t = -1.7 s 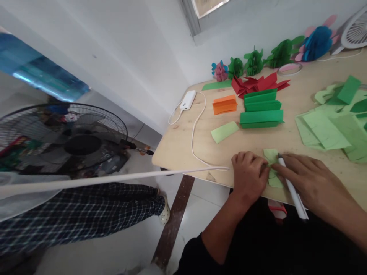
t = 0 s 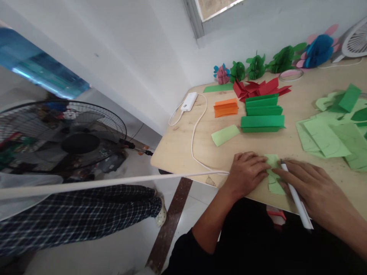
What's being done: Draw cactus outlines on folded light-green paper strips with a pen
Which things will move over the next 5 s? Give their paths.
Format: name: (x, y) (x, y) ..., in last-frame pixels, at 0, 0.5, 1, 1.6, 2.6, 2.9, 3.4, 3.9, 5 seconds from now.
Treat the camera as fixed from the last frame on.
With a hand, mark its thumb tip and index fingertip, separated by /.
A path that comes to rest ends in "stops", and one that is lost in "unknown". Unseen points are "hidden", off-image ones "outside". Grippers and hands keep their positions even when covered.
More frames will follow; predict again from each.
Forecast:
left hand: (269, 173)/(270, 169) (269, 173)/(270, 168) (268, 181)/(272, 169) (269, 182)/(272, 167) (267, 181)/(267, 171) (271, 185)/(269, 171) (271, 185)/(268, 171) (272, 183)/(268, 171) (263, 178)/(266, 173)

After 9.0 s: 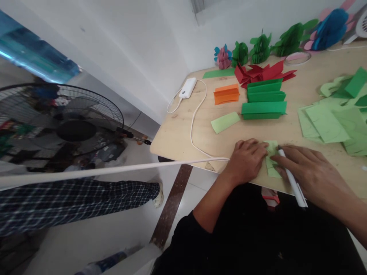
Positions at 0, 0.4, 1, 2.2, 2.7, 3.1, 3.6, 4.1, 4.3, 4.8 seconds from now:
left hand: (262, 158)/(266, 156) (262, 157)/(267, 156) (265, 162)/(268, 157) (259, 168)/(265, 162) (259, 168)/(266, 162) (258, 167)/(266, 162) (258, 167)/(267, 161) (274, 177)/(268, 162) (270, 173)/(268, 163) (269, 174)/(268, 163)

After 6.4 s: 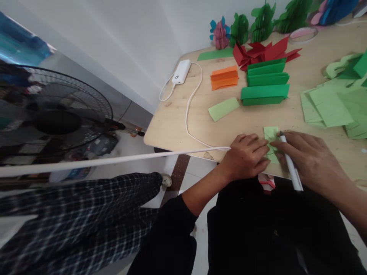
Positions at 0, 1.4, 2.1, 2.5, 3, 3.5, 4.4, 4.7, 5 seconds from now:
left hand: (269, 160)/(266, 151) (270, 157)/(265, 143) (269, 158)/(265, 144) (269, 158)/(264, 145) (270, 157)/(266, 143) stops
right hand: (280, 155)/(269, 145) (281, 159)/(270, 146) (280, 160)/(268, 145) (280, 160)/(268, 144) (278, 162)/(269, 145) (280, 159)/(267, 144) stops

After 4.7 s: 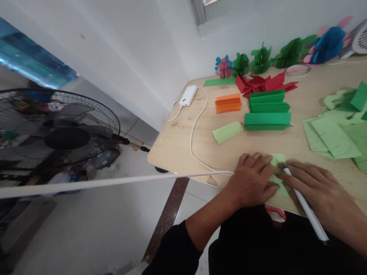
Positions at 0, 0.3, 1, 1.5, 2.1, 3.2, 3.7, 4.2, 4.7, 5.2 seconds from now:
left hand: (279, 187)/(274, 168) (279, 187)/(274, 169) (276, 183)/(273, 169) (277, 183)/(272, 169) (277, 184)/(272, 170) (271, 179)/(269, 172) stops

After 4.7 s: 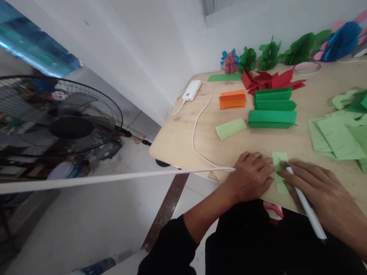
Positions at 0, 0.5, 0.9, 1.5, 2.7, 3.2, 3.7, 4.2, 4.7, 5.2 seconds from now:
white pen: (306, 202) (305, 203) (305, 202) (306, 203) (306, 202) (305, 201) (305, 200) (306, 201) (306, 202) (332, 194)
left hand: (273, 177)/(269, 172) (272, 178)/(270, 172) (273, 178)/(270, 171) (273, 176)/(272, 169) (267, 178)/(270, 167) (267, 180)/(273, 171) (268, 180)/(275, 170) (281, 186)/(275, 168) stops
right hand: (293, 188)/(276, 169) (291, 187)/(274, 170) (292, 188)/(275, 171) (292, 187)/(275, 170) (294, 186)/(278, 173) (295, 186)/(276, 172) (294, 186)/(277, 174) (293, 187)/(276, 173) (294, 189)/(276, 172) (295, 177)/(283, 165)

